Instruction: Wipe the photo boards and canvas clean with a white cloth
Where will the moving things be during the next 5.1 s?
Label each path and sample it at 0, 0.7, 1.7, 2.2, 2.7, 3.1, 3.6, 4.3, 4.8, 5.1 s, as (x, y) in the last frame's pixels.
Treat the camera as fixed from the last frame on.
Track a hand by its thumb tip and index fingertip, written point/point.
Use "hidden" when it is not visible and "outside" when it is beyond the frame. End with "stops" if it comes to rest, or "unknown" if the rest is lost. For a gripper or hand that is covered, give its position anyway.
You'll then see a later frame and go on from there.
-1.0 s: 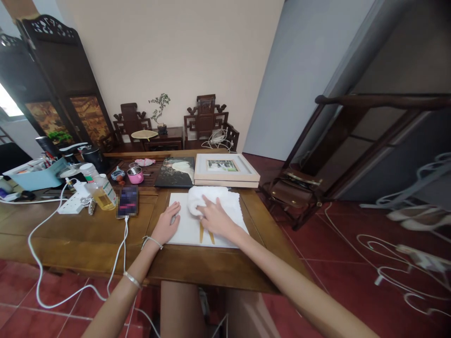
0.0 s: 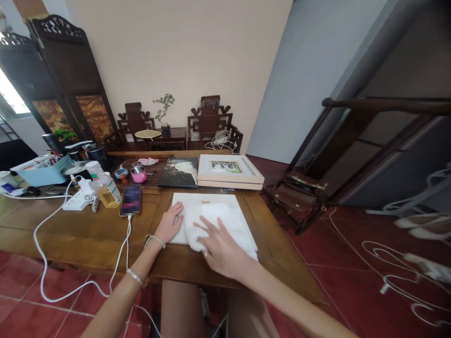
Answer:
white cloth: (218, 228) (214, 223) (215, 228) (195, 196) (248, 225) (234, 207) (223, 244) (203, 225) (206, 200) (209, 199)
left hand: (183, 216)/(187, 206) (182, 215)/(187, 205) (181, 209)/(183, 201) (183, 215)/(189, 208) (183, 215)/(188, 208) (183, 216)/(188, 208) (183, 216)/(188, 208) (174, 205)/(176, 196) (183, 213)/(188, 207) (182, 214)/(188, 207)
right hand: (207, 251)/(196, 245) (196, 244)/(189, 235) (206, 250)/(197, 246) (186, 200)/(182, 201) (241, 238)/(232, 239) (223, 214)/(218, 216) (220, 268)/(207, 268) (194, 251)/(186, 249) (195, 208)/(189, 207) (201, 201)/(198, 203)

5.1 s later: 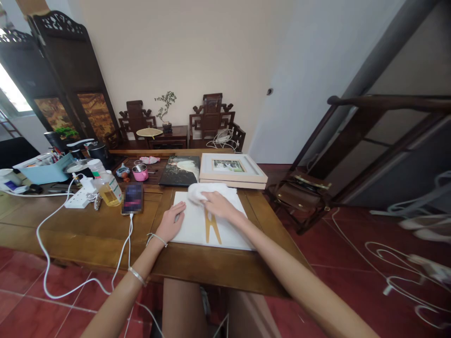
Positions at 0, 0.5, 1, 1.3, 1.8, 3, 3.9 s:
white cloth: (212, 198) (256, 236) (209, 203) (238, 225) (254, 217) (270, 223) (238, 225)
white photo board with couple portrait and wooden stand: (211, 219) (211, 217) (213, 219) (208, 217) (221, 219) (220, 228) (177, 160)
left hand: (185, 213)/(190, 206) (178, 210)/(182, 203) (180, 209)/(184, 202) (177, 210)/(177, 204) (182, 204)/(186, 206) (195, 247)/(198, 234) (173, 170)/(174, 163)
right hand: (204, 200)/(200, 201) (260, 253)/(255, 252) (197, 219)/(190, 215) (241, 244)/(233, 247) (252, 233)/(243, 230) (248, 195)/(235, 204) (195, 182)/(179, 166)

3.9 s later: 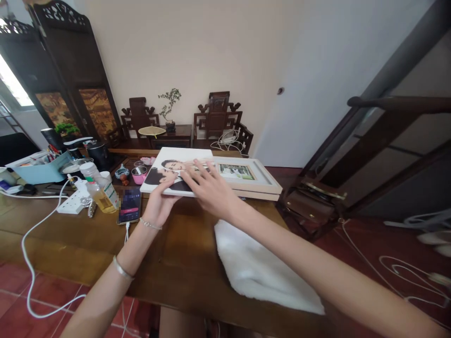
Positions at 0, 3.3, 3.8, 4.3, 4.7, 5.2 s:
white cloth: (259, 269) (259, 269) (259, 269) (268, 254) (351, 265) (343, 246)
black wedding photo canvas: hidden hidden hidden (181, 256) (193, 276) (219, 248)
right hand: (200, 193)/(181, 175) (188, 191)/(181, 177) (263, 302)/(250, 288) (246, 261)/(235, 259) (358, 220)/(344, 229) (344, 233)/(355, 240)

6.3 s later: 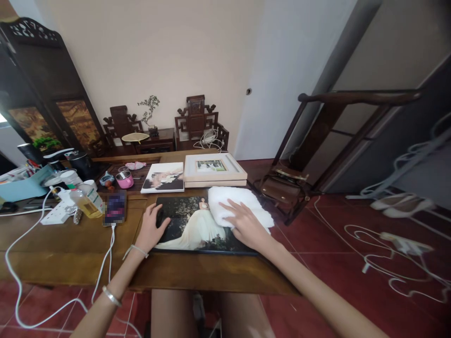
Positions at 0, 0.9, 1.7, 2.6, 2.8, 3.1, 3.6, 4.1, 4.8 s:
white cloth: (238, 208) (235, 236) (235, 240) (233, 220) (227, 201) (226, 200) (233, 239) (224, 201) (224, 199)
right hand: (240, 228)/(222, 223) (246, 266)/(224, 263) (247, 272)/(225, 270) (238, 243)/(221, 240) (224, 216)/(213, 211) (224, 217)/(212, 212) (244, 271)/(226, 271) (222, 218)/(212, 214) (219, 210)/(209, 206)

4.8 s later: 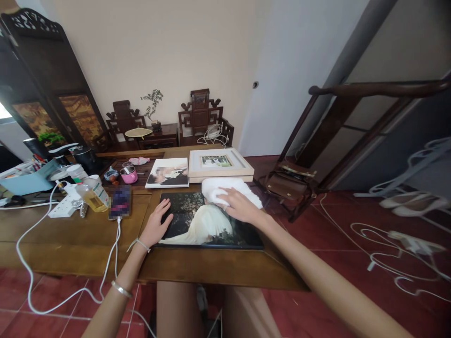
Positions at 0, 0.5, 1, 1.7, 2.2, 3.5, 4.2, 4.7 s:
white cloth: (230, 194) (253, 247) (226, 202) (210, 195) (207, 220) (193, 234) (181, 194) (238, 202)
left hand: (173, 214)/(173, 203) (173, 214)/(174, 203) (171, 212)/(173, 202) (170, 214)/(174, 202) (169, 214)/(173, 203) (162, 207)/(165, 195) (172, 215)/(175, 205) (172, 215)/(176, 204)
right hand: (225, 205)/(214, 201) (263, 283)/(243, 281) (222, 220)/(210, 215) (201, 210)/(192, 203) (205, 246)/(189, 238) (194, 268)/(179, 264) (167, 197)/(165, 196) (231, 216)/(225, 213)

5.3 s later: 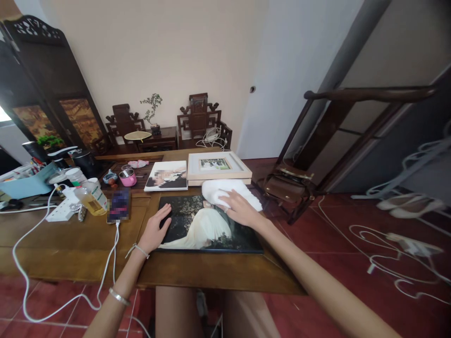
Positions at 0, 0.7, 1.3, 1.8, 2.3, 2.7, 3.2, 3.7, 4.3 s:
white cloth: (230, 195) (231, 200) (244, 236) (238, 210) (235, 211) (236, 217) (225, 206) (229, 238) (212, 204)
right hand: (222, 207)/(215, 204) (225, 215)/(218, 212) (248, 264)/(236, 262) (236, 230)/(226, 228) (231, 232)/(221, 231) (234, 240)/(222, 238) (220, 225)/(212, 222) (230, 268)/(215, 265) (203, 222)/(194, 216)

